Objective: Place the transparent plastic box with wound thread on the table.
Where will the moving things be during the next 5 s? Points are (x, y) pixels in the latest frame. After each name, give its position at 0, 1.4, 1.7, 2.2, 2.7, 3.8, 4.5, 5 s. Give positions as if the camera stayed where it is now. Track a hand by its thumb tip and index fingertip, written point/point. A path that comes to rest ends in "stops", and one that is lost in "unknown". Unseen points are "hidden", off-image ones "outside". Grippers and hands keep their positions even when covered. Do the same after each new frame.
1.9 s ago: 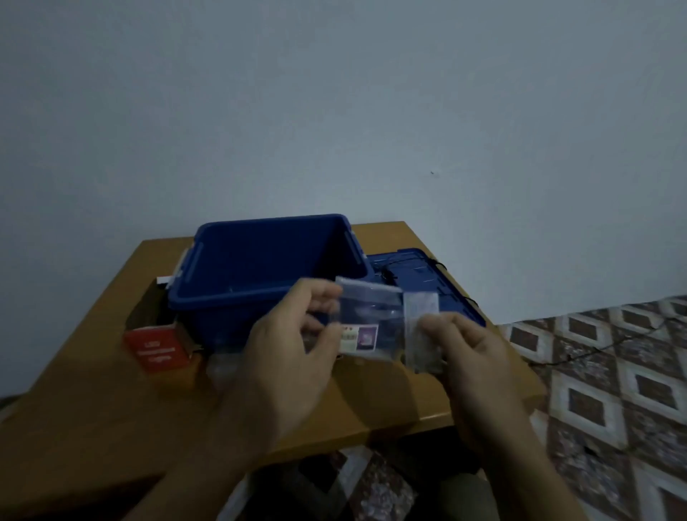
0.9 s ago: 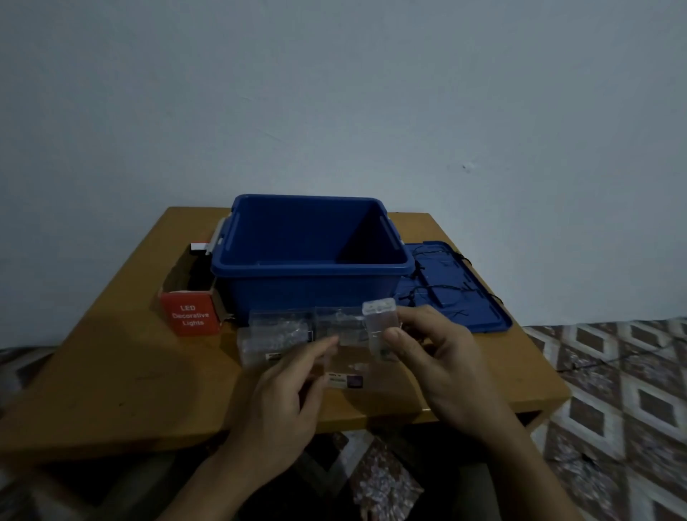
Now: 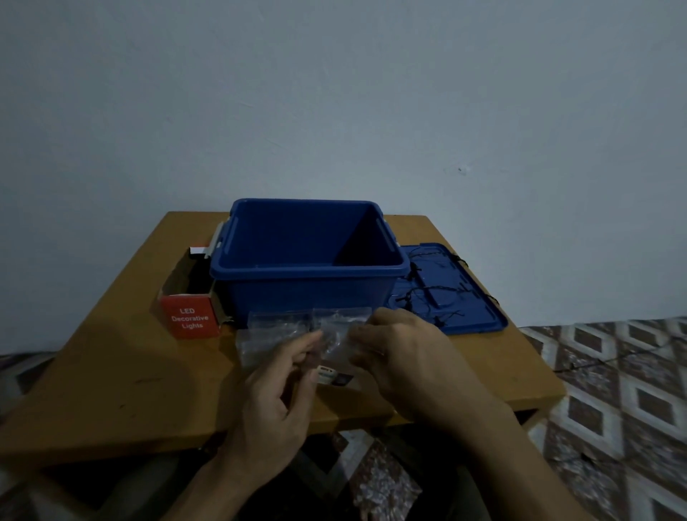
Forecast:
transparent plastic box with label: (341, 366) (349, 376) (347, 375) (346, 375) (346, 373) (339, 361) (337, 349) (323, 353)
left hand: (315, 368)/(322, 331) (322, 360)/(334, 343) (316, 362)/(329, 341) (322, 355)/(330, 346) (324, 353)/(335, 349) (321, 330)/(311, 373) (312, 326)/(318, 365) (231, 297)/(242, 333)
right hand: (343, 344)/(343, 343) (385, 367)/(373, 357) (380, 360)/(370, 357) (370, 361)/(371, 359) (371, 358)/(368, 360) (370, 333)/(368, 332) (368, 322)/(368, 322) (336, 312)/(332, 304)

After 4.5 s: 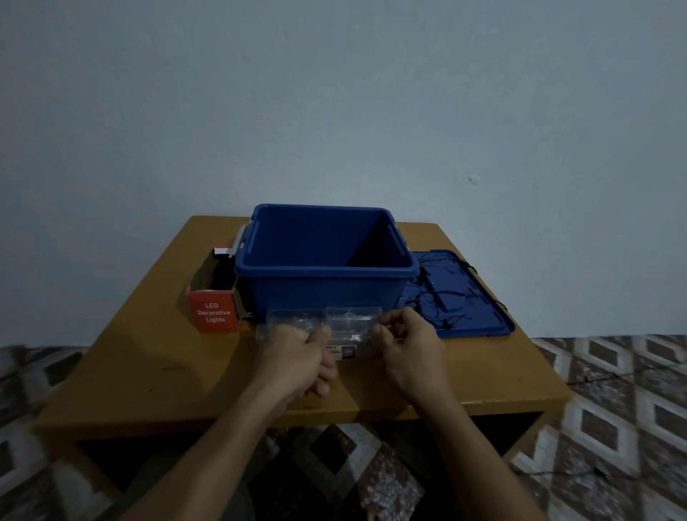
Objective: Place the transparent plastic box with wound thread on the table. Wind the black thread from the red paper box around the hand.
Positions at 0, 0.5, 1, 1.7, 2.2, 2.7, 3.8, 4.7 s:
red LED lights paper box: (216, 295) (216, 295) (199, 285) (159, 345) (168, 402) (326, 384) (328, 323) (322, 331)
left hand: (327, 322)/(331, 359) (254, 292)/(263, 325) (195, 266)/(192, 244) (102, 318)/(106, 337) (115, 360)/(128, 373) (276, 354)/(281, 358) (299, 313)/(286, 318) (432, 292)/(428, 288)
right hand: (379, 321)/(379, 321) (349, 309)/(345, 301) (198, 312)/(202, 294) (157, 385)/(178, 352) (197, 427)/(217, 377) (358, 396)/(367, 337) (353, 336)/(376, 276) (480, 294)/(473, 295)

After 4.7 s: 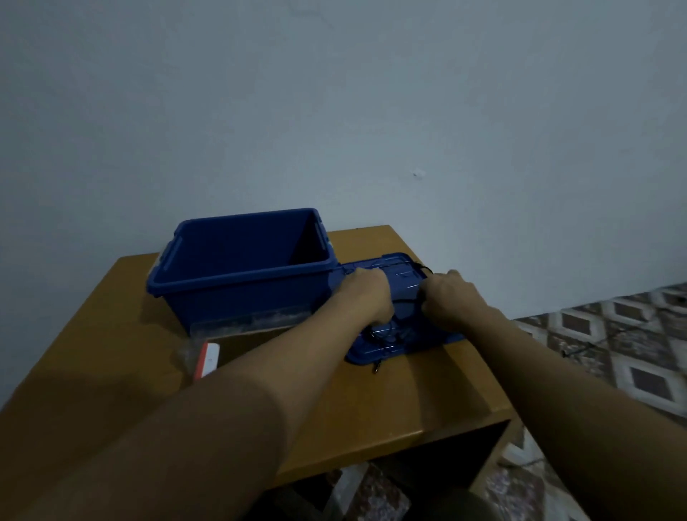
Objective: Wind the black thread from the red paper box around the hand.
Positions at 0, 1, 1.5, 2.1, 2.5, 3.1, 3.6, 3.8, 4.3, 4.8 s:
black thread: (386, 322) (376, 399) (265, 407) (120, 474) outside outside outside outside outside outside
left hand: (378, 307)/(374, 302) (396, 322)/(402, 335) (281, 395)/(284, 465) (78, 442)/(162, 486) outside/(147, 446) (111, 460)/(177, 513) (138, 423)/outside (114, 424)/outside unknown
right hand: (432, 298)/(426, 299) (472, 308)/(469, 328) (494, 276)/(473, 315) (390, 274)/(330, 317) (229, 421)/(239, 463) (200, 248)/(196, 304) (186, 203)/(178, 279) (192, 193)/(172, 264) (194, 397)/(202, 444) (137, 510)/outside

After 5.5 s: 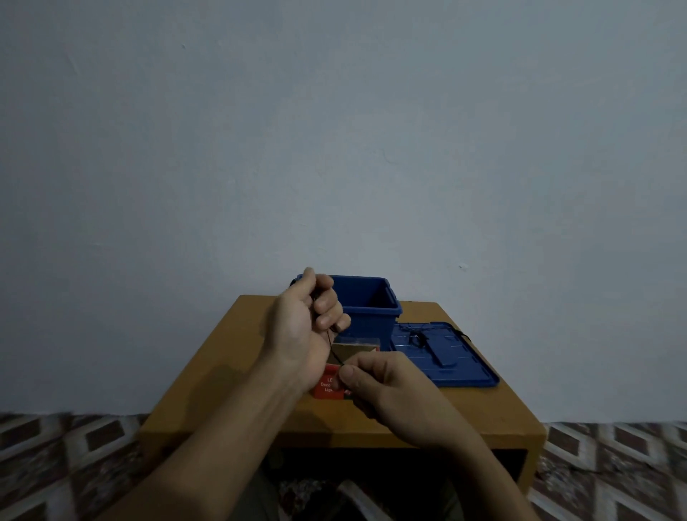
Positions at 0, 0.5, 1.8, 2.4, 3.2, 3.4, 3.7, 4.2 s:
black thread: (325, 328) (317, 312) (347, 348) (359, 322) (337, 294) (336, 289) (327, 287) (360, 319)
left hand: (311, 270)/(333, 285) (317, 278)/(341, 283) (392, 330)/(398, 369) (391, 299)/(348, 338) (330, 247)/(343, 274) (336, 253)/(363, 255) (328, 252)/(353, 264) (378, 303)/(375, 340)
right hand: (340, 366)/(340, 396) (346, 360)/(346, 389) (383, 281)/(395, 314) (378, 296)/(380, 328) (359, 339)/(354, 365) (365, 333)/(356, 355) (357, 342)/(357, 368) (384, 297)/(403, 334)

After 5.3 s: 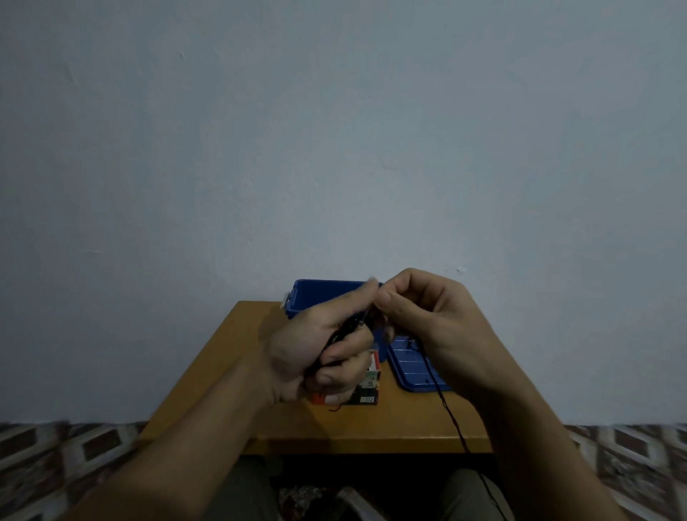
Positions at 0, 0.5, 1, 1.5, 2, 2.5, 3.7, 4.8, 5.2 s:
black thread: (346, 331) (350, 345) (354, 311) (333, 291) (336, 301) (346, 340) (354, 331) (341, 301) (337, 295)
left hand: (383, 287)/(330, 355) (390, 324)/(367, 355) (360, 266)/(377, 290) (330, 254)/(365, 244) (345, 271)/(372, 283) (369, 314)/(373, 342) (377, 297)/(354, 353) (338, 259)/(347, 282) (333, 258)/(370, 251)
right hand: (383, 293)/(374, 307) (383, 292)/(376, 305) (359, 342)/(355, 364) (355, 353)/(354, 369) (365, 333)/(380, 359) (383, 304)/(404, 333) (376, 293)/(371, 316) (352, 352)/(359, 377) (355, 346)/(364, 371)

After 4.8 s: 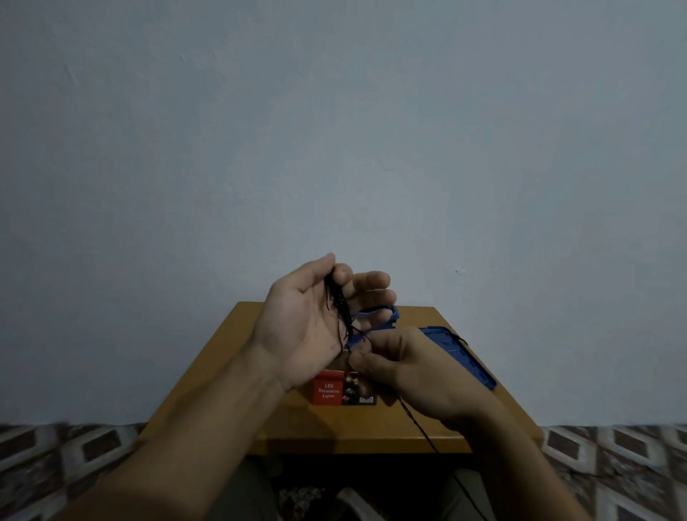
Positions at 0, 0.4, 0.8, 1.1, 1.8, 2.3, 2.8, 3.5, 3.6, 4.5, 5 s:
black thread: (339, 301) (335, 296) (333, 312) (329, 317) (348, 323) (346, 327) (346, 325) (332, 295) (327, 287) (330, 302) (344, 335)
left hand: (337, 260)/(345, 283) (332, 258)/(369, 252) (340, 277)/(363, 292) (341, 282)/(370, 307) (368, 286)/(346, 343) (376, 304)/(330, 346) (366, 273)/(411, 316) (321, 249)/(341, 265) (319, 246)/(341, 259) (319, 255)/(344, 300) (363, 281)/(373, 341)
right hand: (351, 352)/(358, 377) (353, 345)/(363, 371) (362, 329)/(378, 363) (367, 334)/(375, 357) (378, 297)/(376, 315) (376, 302)/(372, 320) (367, 333)/(354, 355) (356, 343)/(347, 351) (357, 344)/(345, 341) (374, 312)/(393, 340) (385, 296)/(385, 311)

